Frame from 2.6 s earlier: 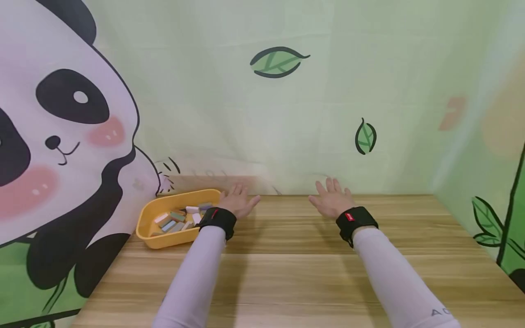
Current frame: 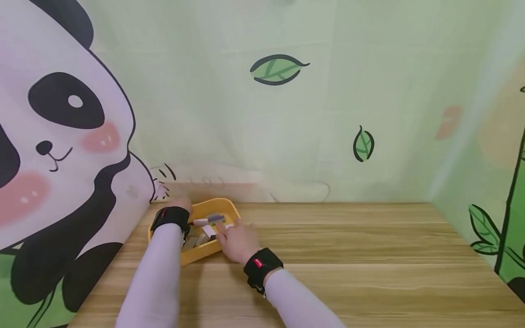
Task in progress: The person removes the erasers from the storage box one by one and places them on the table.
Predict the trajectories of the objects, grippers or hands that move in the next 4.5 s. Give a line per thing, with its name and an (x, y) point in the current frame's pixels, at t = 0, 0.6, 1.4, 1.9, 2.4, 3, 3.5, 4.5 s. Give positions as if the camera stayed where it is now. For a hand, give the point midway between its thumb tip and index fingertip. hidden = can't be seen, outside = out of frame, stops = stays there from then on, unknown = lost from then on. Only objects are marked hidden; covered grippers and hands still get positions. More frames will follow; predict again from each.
yellow plastic storage box: (196, 231) (232, 243) (272, 247) (289, 249) (302, 253) (313, 258) stops
orange and green eraser: hidden hidden (265, 252) (280, 256) (291, 259) (302, 265) stops
orange and dark blue eraser: hidden hidden (257, 251) (273, 256) (284, 260) (295, 265) stops
green and red-orange eraser: hidden hidden (282, 273) (302, 276) (315, 280) (327, 286) stops
white eraser: hidden (240, 235) (273, 239) (285, 241) (295, 244) (305, 248) stops
salmon and gray eraser: hidden (247, 228) (276, 229) (287, 232) (295, 235) (305, 238) stops
left hand: (191, 208) (212, 219) (245, 229) (256, 236) (267, 240) (277, 246) stops
right hand: (219, 226) (262, 211) (292, 208) (302, 208) (309, 208) (318, 211) (325, 214) (303, 264)

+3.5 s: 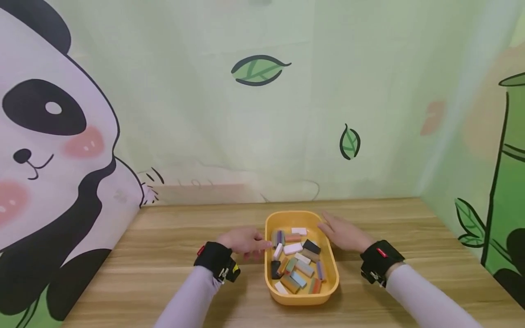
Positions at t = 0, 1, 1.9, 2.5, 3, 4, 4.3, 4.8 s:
orange and green eraser: (291, 265) (291, 265) (296, 257) (300, 251) (349, 210) (393, 233) (387, 236) (382, 239)
right hand: (313, 213) (290, 264) (282, 263) (288, 249) (334, 207) (375, 226) (371, 230) (369, 226)

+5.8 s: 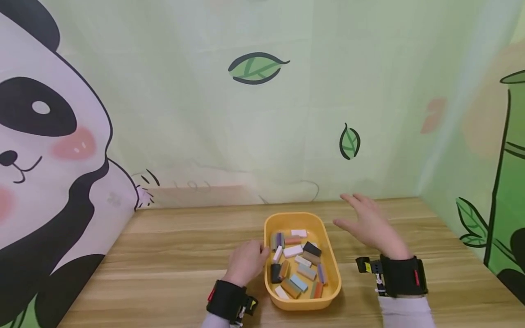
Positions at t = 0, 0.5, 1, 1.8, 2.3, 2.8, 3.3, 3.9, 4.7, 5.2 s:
orange and dark blue eraser: (285, 270) (285, 270) (285, 270) (284, 271) (292, 260) (332, 219) hidden hidden hidden hidden
right hand: (328, 204) (293, 221) (278, 251) (281, 265) (285, 254) (322, 222) (359, 210) (367, 226) (362, 225) (360, 227)

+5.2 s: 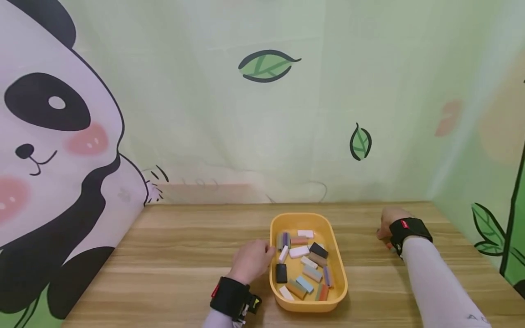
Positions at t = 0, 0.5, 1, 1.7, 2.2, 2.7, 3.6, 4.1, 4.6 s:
green and red-orange eraser: (322, 292) (322, 292) (322, 292) (321, 289) (320, 286) (318, 277) (433, 230) (428, 246) (428, 248)
right hand: (369, 229) (354, 211) (324, 238) (308, 283) (308, 281) (303, 269) (410, 226) (410, 243) (409, 243)

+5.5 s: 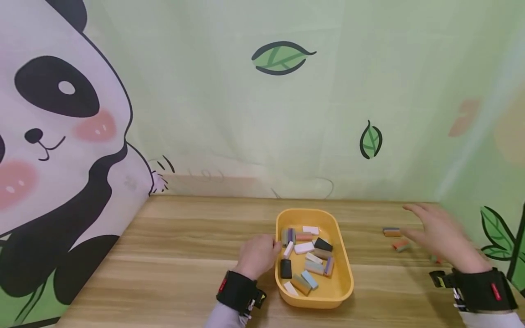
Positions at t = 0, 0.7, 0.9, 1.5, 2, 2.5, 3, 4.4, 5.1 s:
white eraser: (304, 248) (304, 248) (304, 248) (304, 248) (298, 250) (296, 242) (315, 226) hidden hidden
right hand: (387, 215) (321, 236) (307, 231) (297, 231) (294, 243) (292, 235) (304, 218) (355, 223) (355, 224)

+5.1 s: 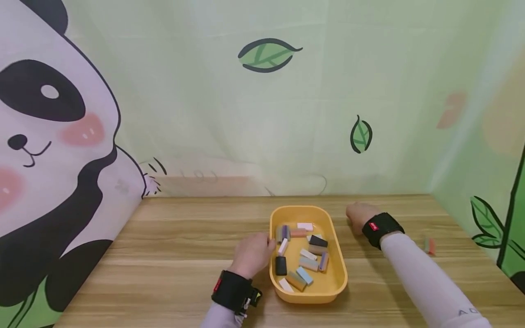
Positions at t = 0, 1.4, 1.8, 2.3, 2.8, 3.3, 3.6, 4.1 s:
salmon and gray eraser: (299, 234) (299, 234) hidden hidden hidden hidden (343, 209) hidden
right hand: (348, 219) (287, 222) (286, 223) (287, 226) (285, 225) (288, 217) (326, 209) (372, 239)

